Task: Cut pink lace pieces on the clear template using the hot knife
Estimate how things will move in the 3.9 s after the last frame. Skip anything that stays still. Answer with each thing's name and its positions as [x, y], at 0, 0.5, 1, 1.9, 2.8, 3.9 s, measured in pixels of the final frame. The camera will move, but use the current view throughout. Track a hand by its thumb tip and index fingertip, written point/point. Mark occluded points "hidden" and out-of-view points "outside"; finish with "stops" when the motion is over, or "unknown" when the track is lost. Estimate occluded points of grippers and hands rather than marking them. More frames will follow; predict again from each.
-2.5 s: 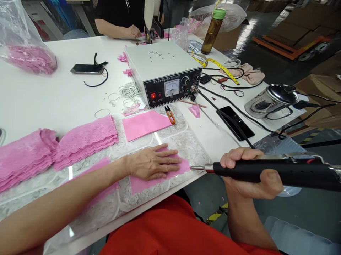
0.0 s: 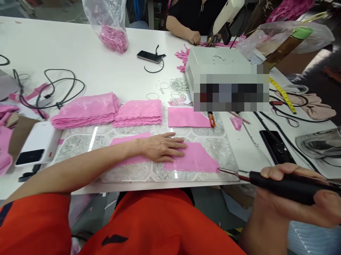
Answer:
black-handled hot knife: [290, 187] [248, 175] [220, 178] [217, 175] [198, 169] [197, 163]
left hand: [174, 162]/[185, 157] [174, 163]/[185, 159] [175, 165]/[184, 160] [175, 166]/[184, 159] [135, 169]/[148, 163] [136, 170]/[149, 166]
right hand: [317, 194]/[296, 178] [256, 177]/[239, 160] [216, 178]/[205, 163] [207, 176]/[199, 166] [186, 166]/[180, 154] [186, 161]/[180, 149]

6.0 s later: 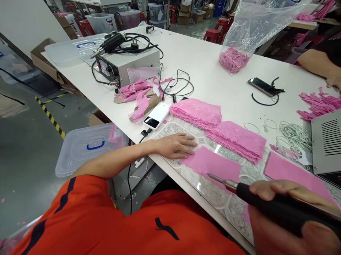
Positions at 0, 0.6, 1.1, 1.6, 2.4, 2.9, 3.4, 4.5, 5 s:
black-handled hot knife: hidden [243, 178] [239, 175] [238, 175] [292, 160] [294, 159] outside outside outside
left hand: [187, 158]/[193, 155] [187, 158]/[194, 155] [187, 158]/[194, 155] [187, 158]/[193, 156] [183, 155]/[193, 159] [183, 155]/[194, 159] [194, 154]/[206, 154] stops

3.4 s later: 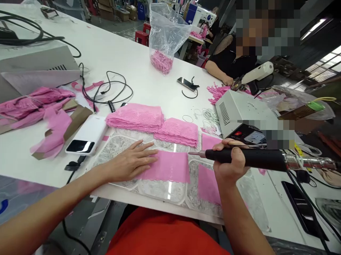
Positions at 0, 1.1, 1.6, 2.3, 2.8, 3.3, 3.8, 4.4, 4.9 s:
black-handled hot knife: [256, 159] [254, 158] [240, 156] [229, 153] [222, 152] [203, 150] [199, 151] [195, 156] [192, 159]
left hand: [148, 167]/[159, 161] [148, 167]/[158, 160] [148, 167]/[158, 161] [149, 168]/[157, 161] [148, 169]/[157, 161] [133, 187]/[144, 176] [133, 187]/[144, 176] [127, 191]/[139, 183] [124, 198]/[135, 189]
right hand: [232, 148]/[229, 145] [229, 148]/[227, 146] [218, 147]/[216, 146] [205, 145]/[205, 142] [201, 144]/[201, 143] [182, 146]/[181, 144] [178, 146]/[178, 145] [173, 153]/[173, 149] [171, 157]/[169, 152]

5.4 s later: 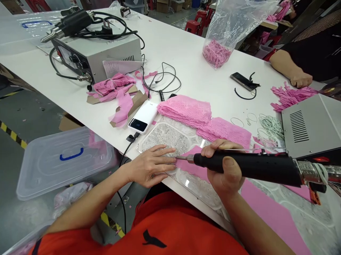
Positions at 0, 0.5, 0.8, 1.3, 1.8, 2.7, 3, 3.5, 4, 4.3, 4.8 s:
black-handled hot knife: [258, 166] [306, 171] outside outside outside outside outside outside outside outside outside
left hand: [168, 174]/[177, 170] [165, 168]/[180, 167] [182, 174]/[197, 174] [205, 188]/[215, 183] [205, 189]/[215, 182] [204, 189]/[214, 182] [205, 189]/[215, 182] [211, 193]/[223, 189] [238, 216]/[248, 209] [239, 219]/[248, 209] [236, 221]/[248, 212]
right hand: [225, 156]/[222, 150] [260, 158]/[252, 150] outside outside/[331, 179] [333, 182]/[324, 176] outside/[331, 190] outside/[331, 187] outside outside outside outside

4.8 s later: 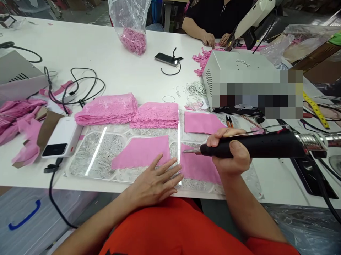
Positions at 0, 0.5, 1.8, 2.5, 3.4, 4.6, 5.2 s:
black-handled hot knife: [262, 145] [256, 147] [302, 147] [284, 146] [311, 153] [334, 162] outside
left hand: [176, 190]/[183, 177] [176, 190]/[183, 177] [175, 183]/[185, 174] [180, 163]/[186, 153] [180, 163]/[186, 153] [179, 163]/[187, 152] [179, 162]/[189, 150]
right hand: [230, 142]/[226, 138] [224, 144]/[220, 141] [263, 142]/[252, 139] [248, 139]/[245, 137] [270, 144]/[267, 142] [292, 150]/[286, 148] [318, 160]/[306, 157]

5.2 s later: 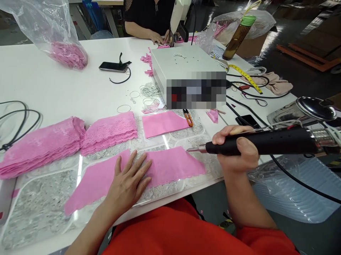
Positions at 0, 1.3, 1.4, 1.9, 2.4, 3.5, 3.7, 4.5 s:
black-handled hot knife: [266, 142] [277, 143] [289, 148] [285, 152] [281, 151] [323, 161] [303, 155] hidden
pink lace piece: [170, 165] [170, 165] [170, 165] [170, 165] [170, 165] [170, 165] [170, 165] [127, 169]
right hand: [236, 139]/[231, 137] [244, 141]/[238, 138] [253, 145]/[246, 141] [250, 149]/[243, 144] [246, 149]/[240, 147] [288, 148]/[281, 144] [284, 140]/[282, 139] [188, 182]/[187, 175]

